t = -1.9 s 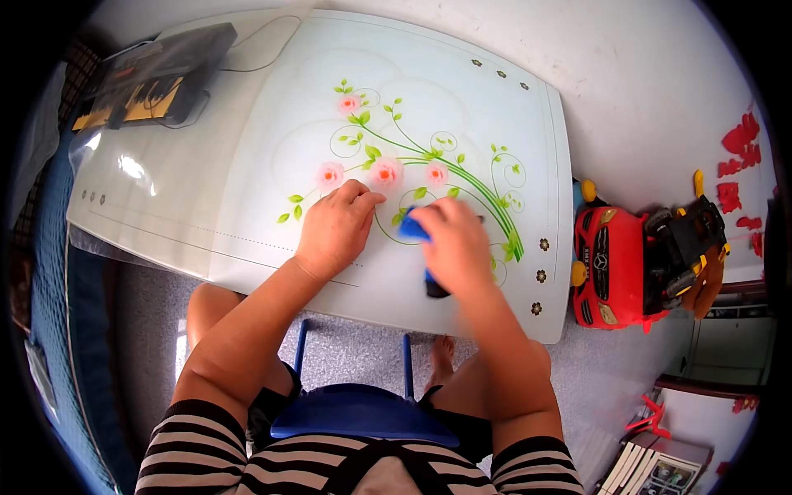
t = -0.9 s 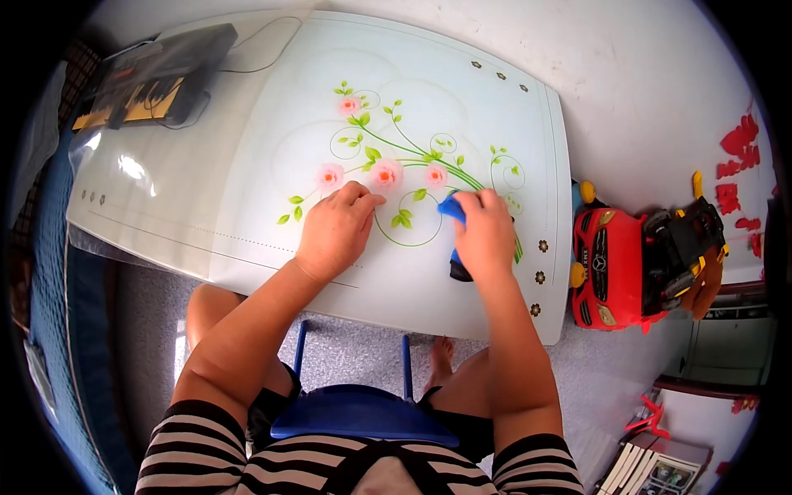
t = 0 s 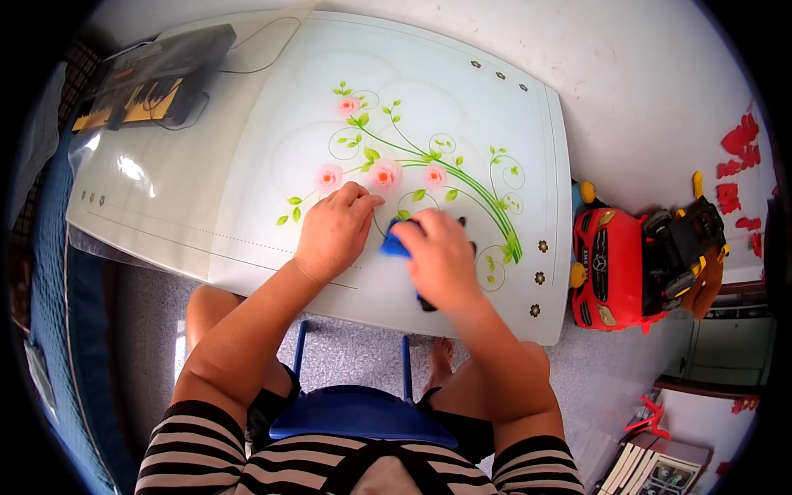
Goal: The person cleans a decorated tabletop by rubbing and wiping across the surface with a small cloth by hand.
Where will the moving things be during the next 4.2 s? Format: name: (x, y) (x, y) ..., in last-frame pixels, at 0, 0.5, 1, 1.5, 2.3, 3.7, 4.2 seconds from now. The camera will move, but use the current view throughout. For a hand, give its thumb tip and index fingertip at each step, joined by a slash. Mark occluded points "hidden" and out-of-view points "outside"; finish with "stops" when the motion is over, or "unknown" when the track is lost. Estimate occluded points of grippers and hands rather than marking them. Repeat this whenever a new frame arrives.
blue cleaning cloth with black trim: (402, 244) (465, 219) (422, 239) (395, 254) (387, 257) (388, 257) (456, 220)
right hand: (414, 247)/(403, 222) (465, 215)/(465, 195) (424, 241)/(414, 218) (399, 255)/(387, 238) (392, 261)/(381, 245) (394, 258)/(381, 243) (451, 216)/(461, 193)

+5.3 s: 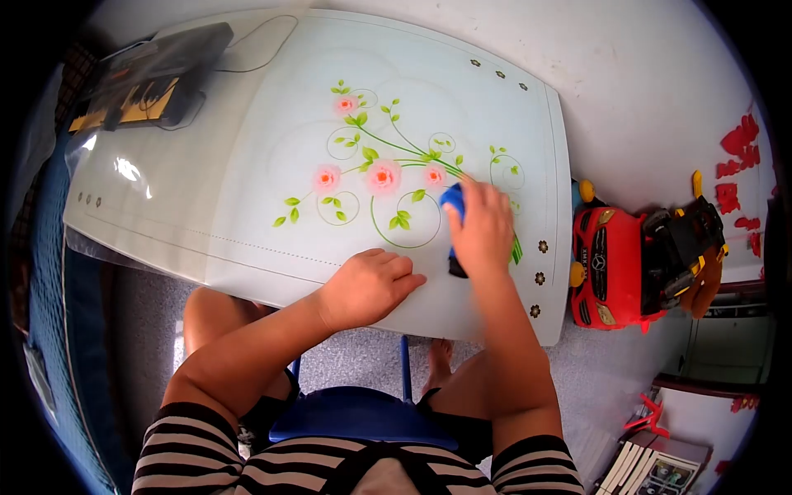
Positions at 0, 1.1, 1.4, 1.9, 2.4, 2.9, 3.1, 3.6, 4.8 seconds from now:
blue cleaning cloth with black trim: (455, 215) (405, 242) (330, 157) (392, 222) (341, 165) (347, 174) (367, 189) (336, 170) (379, 208)
left hand: (401, 289)/(418, 277) (418, 263)/(408, 207) (324, 172)/(323, 119) (384, 239)/(401, 202) (332, 180)/(342, 153) (344, 195)/(348, 168) (357, 207)/(365, 179) (330, 186)/(334, 160) (364, 223)/(379, 199)
right hand: (450, 206)/(465, 180) (421, 210)/(409, 195) (440, 207)/(451, 184) (429, 223)/(434, 199) (428, 222)/(433, 200) (437, 218)/(434, 198) stops

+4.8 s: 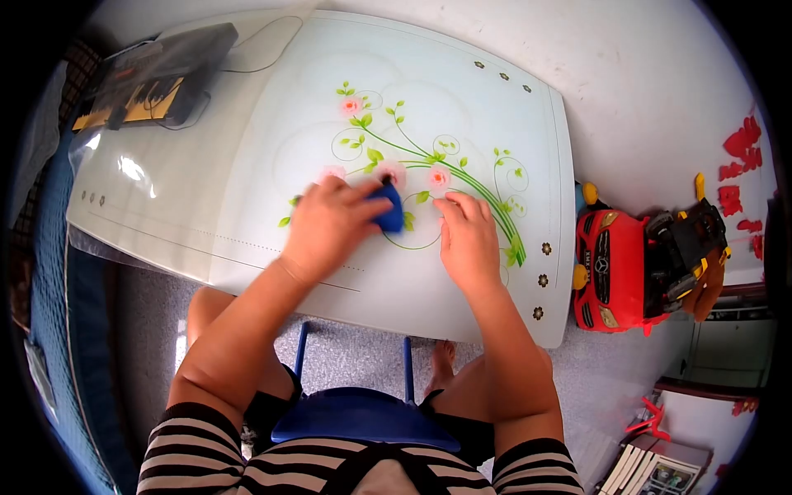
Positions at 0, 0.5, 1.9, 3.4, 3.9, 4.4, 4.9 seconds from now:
blue cleaning cloth with black trim: (384, 209) (414, 248) (394, 212) (373, 173) (369, 165) (412, 222) (381, 180)
left hand: (368, 225)/(383, 200) (403, 268)/(424, 246) (379, 228)/(392, 203) (359, 190)/(372, 162) (364, 180)/(371, 156) (398, 238)/(417, 215) (369, 200)/(383, 173)
right hand: (445, 218)/(439, 199) (446, 217)/(439, 199) (398, 415)/(403, 407) (442, 233)/(442, 235) stops

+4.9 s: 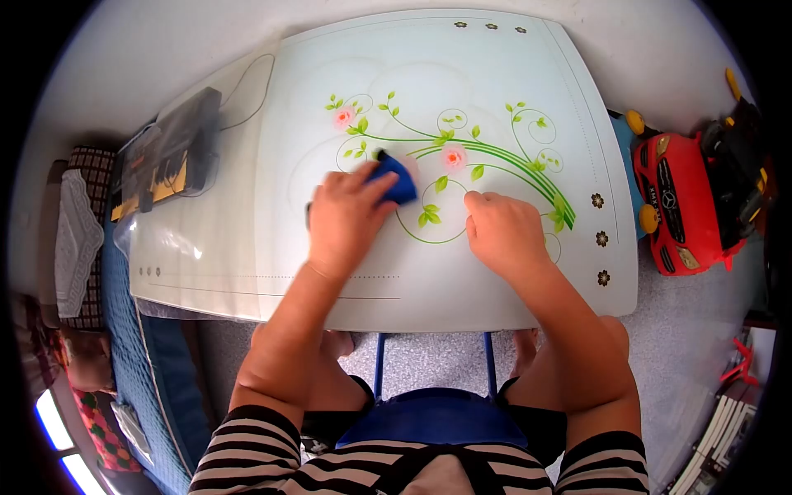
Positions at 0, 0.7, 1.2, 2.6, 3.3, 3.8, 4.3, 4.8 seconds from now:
blue cleaning cloth with black trim: (391, 181) (425, 205) (371, 170) (404, 184) (402, 182) (352, 160) (372, 175) (442, 224)
left hand: (387, 204)/(390, 173) (416, 230)/(427, 198) (370, 190)/(369, 163) (398, 208)/(401, 177) (399, 206)/(401, 176) (352, 176)/(350, 151) (366, 197)/(366, 169) (428, 244)/(445, 216)

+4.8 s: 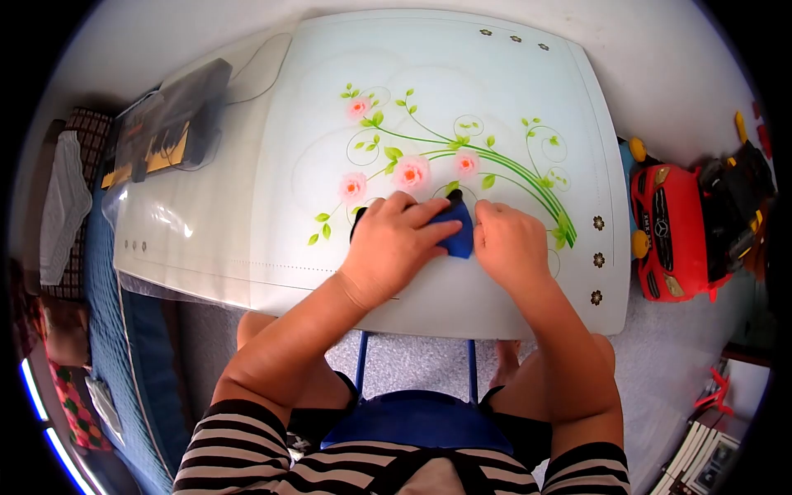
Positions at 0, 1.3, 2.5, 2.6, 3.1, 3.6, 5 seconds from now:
blue cleaning cloth with black trim: (450, 229) (431, 197) (427, 199) (424, 196) (379, 169) (348, 157) (492, 197)
left hand: (434, 247)/(454, 221) (425, 220)/(435, 190) (426, 227)/(448, 192) (419, 219)/(434, 180) (382, 194)/(379, 157) (348, 172)/(346, 146) (386, 192)/(392, 169)
right hand: (480, 220)/(486, 222) (481, 223)/(487, 221) (469, 278)/(468, 274) (460, 266)/(459, 261) (461, 242)/(455, 239) (471, 231)/(468, 227) (495, 220)/(496, 188)

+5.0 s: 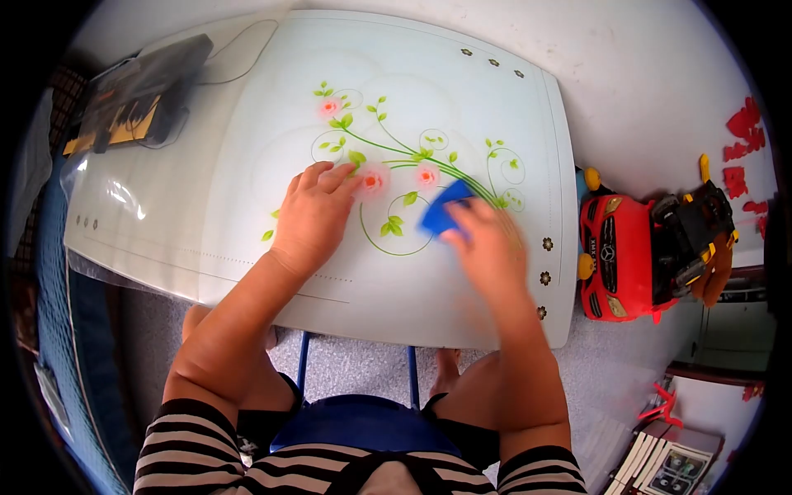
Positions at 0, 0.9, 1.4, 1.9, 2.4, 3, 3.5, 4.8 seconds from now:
blue cleaning cloth with black trim: (448, 210) (515, 201) (446, 214) (385, 245) (485, 199) (502, 199) (445, 213) (390, 245)
right hand: (449, 233)/(453, 202) (509, 205)/(523, 186) (446, 238)/(452, 208) (392, 276)/(381, 241) (466, 218)/(476, 191) (499, 206)/(512, 186) (453, 232)/(459, 201) (399, 272)/(396, 239)

